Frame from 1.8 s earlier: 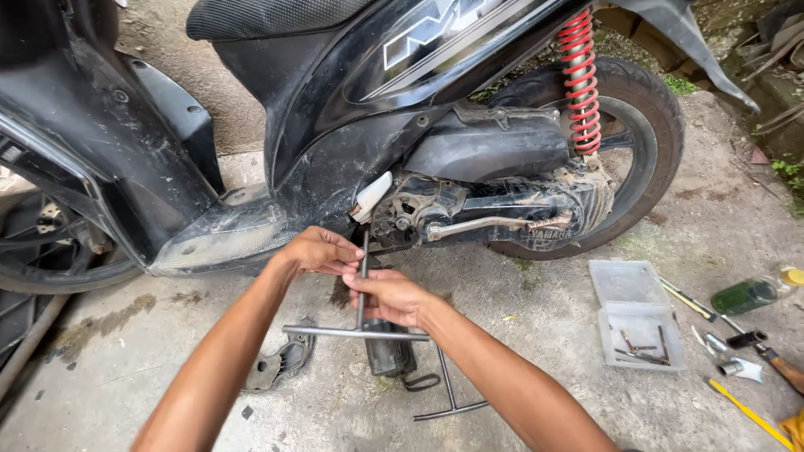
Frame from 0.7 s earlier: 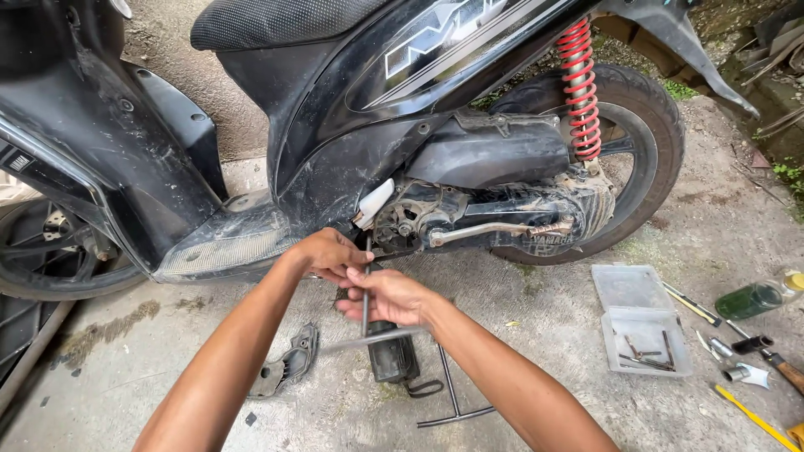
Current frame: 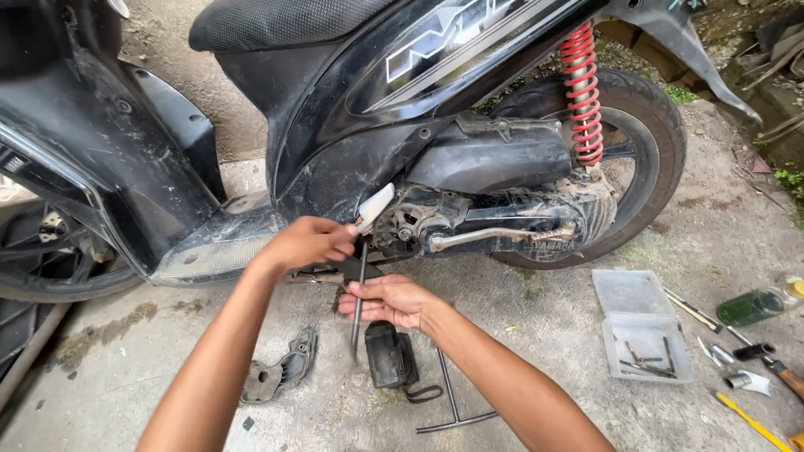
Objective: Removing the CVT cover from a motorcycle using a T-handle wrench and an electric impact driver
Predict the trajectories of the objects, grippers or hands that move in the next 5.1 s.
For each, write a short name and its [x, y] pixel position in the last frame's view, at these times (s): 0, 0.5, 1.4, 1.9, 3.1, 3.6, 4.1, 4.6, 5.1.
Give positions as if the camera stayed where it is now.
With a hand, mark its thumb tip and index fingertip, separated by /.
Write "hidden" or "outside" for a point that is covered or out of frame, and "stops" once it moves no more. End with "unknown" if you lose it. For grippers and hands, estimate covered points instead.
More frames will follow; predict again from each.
steel T-handle wrench: [359, 301] [361, 296] [364, 299] [371, 302] [383, 324] [412, 349] [439, 372] [428, 297] [425, 264]
left hand: [348, 232]/[344, 241] [313, 390]/[284, 378] [375, 343]/[347, 330] [364, 329]/[383, 334] [362, 379]/[390, 367] unknown
right hand: [356, 283]/[349, 291] [361, 278]/[355, 284] [365, 280]/[364, 283] [399, 238]/[399, 213] [400, 226]/[391, 221] [595, 333]/[596, 325] [520, 379]/[513, 366] [428, 297]/[418, 288] [430, 241]/[416, 241]

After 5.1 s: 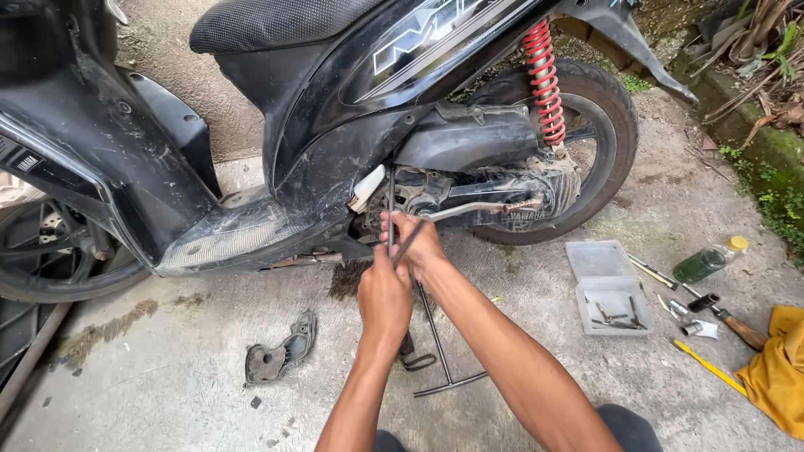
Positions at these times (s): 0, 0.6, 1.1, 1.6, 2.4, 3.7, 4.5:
left hand: [395, 261]/[392, 253] [366, 237]/[379, 231] [410, 269]/[365, 238] [374, 248]/[392, 236] [352, 254]/[359, 278] [372, 272]/[313, 250] [376, 276]/[327, 249]
right hand: [395, 212]/[383, 214] [459, 234]/[423, 240] [394, 241]/[384, 226] [392, 217]/[376, 229] [376, 208]/[370, 218] [385, 213]/[363, 212] [388, 215]/[377, 214]

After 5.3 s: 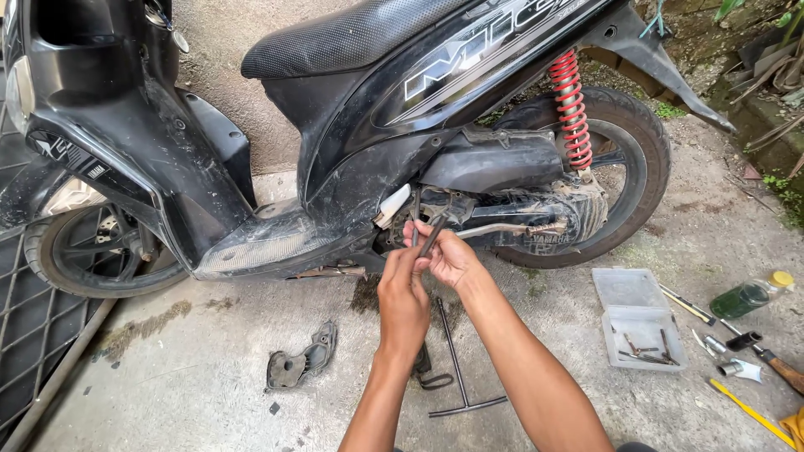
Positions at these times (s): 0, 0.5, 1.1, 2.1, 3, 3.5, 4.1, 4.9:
steel T-handle wrench: [415, 236] [421, 243] [412, 243] [409, 249] [418, 245] [426, 248] [416, 245] [412, 252]
left hand: [420, 261]/[432, 249] [427, 275]/[447, 265] [403, 268]/[416, 269] [404, 282]/[373, 261] [435, 286]/[382, 255] [414, 281]/[394, 299] [438, 291]/[391, 264] [399, 277]/[401, 324]
right hand: [420, 222]/[411, 222] [421, 230]/[415, 230] [413, 223]/[405, 228] [412, 230]/[405, 244] [424, 220]/[402, 236] [423, 228]/[404, 227] [420, 228]/[412, 237] [413, 237]/[397, 235]

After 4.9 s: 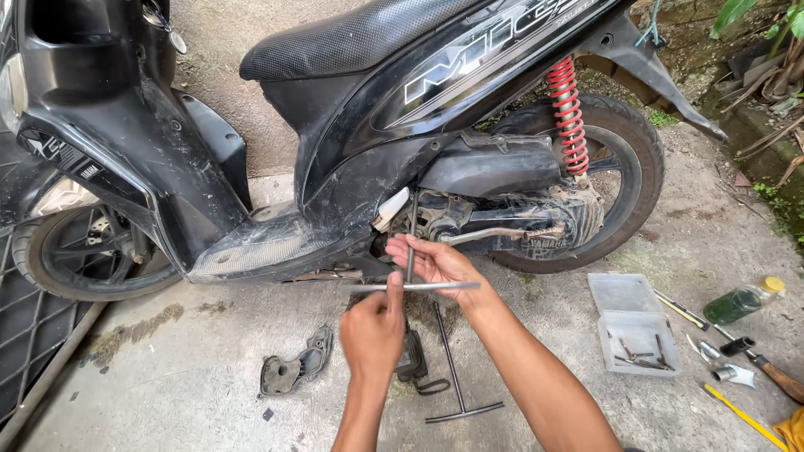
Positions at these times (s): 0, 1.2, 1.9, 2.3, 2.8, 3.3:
left hand: [398, 278]/[400, 325] [406, 278]/[346, 261] [417, 287]/[379, 277] [435, 296]/[414, 282] [425, 291]/[388, 248] [437, 315]/[417, 251]
right hand: [412, 240]/[396, 238] [415, 241]/[400, 236] [425, 220]/[410, 236] [425, 243]/[395, 237] [419, 233]/[415, 241] [410, 239]/[395, 244]

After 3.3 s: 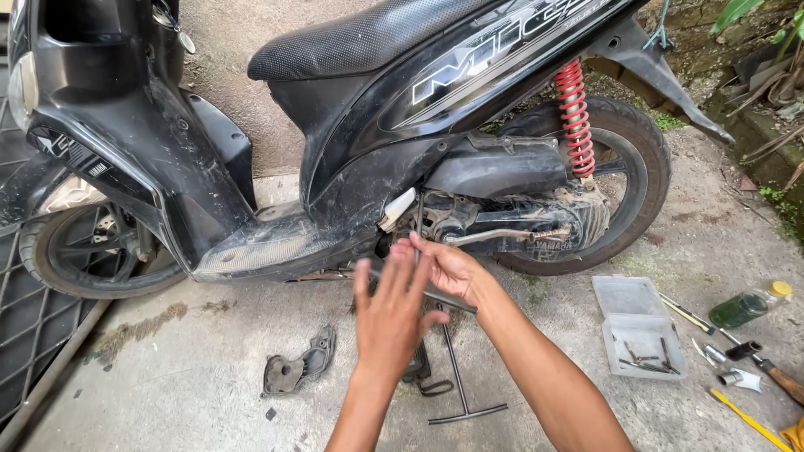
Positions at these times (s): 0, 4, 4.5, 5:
steel T-handle wrench: [418, 251] [441, 383] [425, 371] [421, 366]
left hand: [443, 314]/[424, 249] [446, 390]/[453, 397] [428, 361]/[439, 376] [423, 361]/[433, 375]
right hand: [417, 238]/[403, 243] [429, 198]/[433, 202] [429, 204]/[435, 213] [426, 206]/[432, 197]

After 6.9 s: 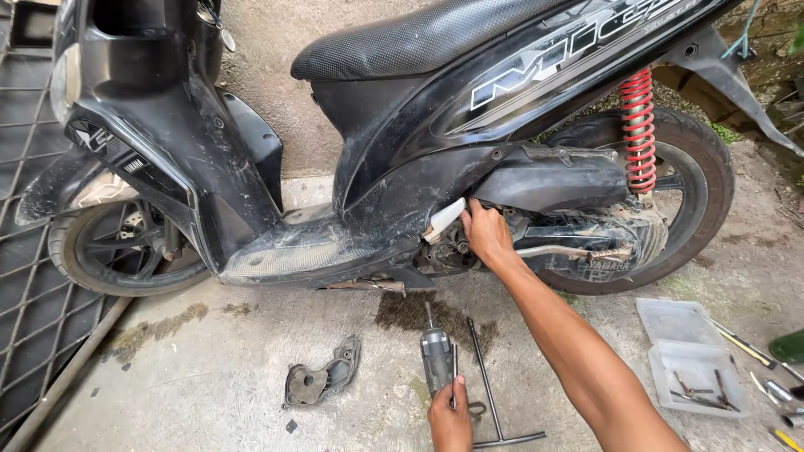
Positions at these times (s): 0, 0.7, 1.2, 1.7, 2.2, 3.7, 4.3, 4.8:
steel T-handle wrench: [455, 387] [469, 390] [473, 394] [471, 388] [464, 389] [466, 389] [490, 394] [455, 387]
left hand: [460, 381]/[466, 403] [475, 386]/[480, 407] [479, 389]/[485, 410] [477, 385]/[483, 405] [469, 386]/[478, 399] [471, 387]/[481, 402] [496, 391]/[498, 412] [458, 387]/[469, 397]
right hand: [466, 213]/[474, 208] [472, 218]/[477, 209] [470, 221]/[465, 219] [473, 221]/[471, 221] [469, 221]/[467, 211] [474, 221]/[478, 210] [487, 220]/[488, 222] [473, 212]/[473, 225]

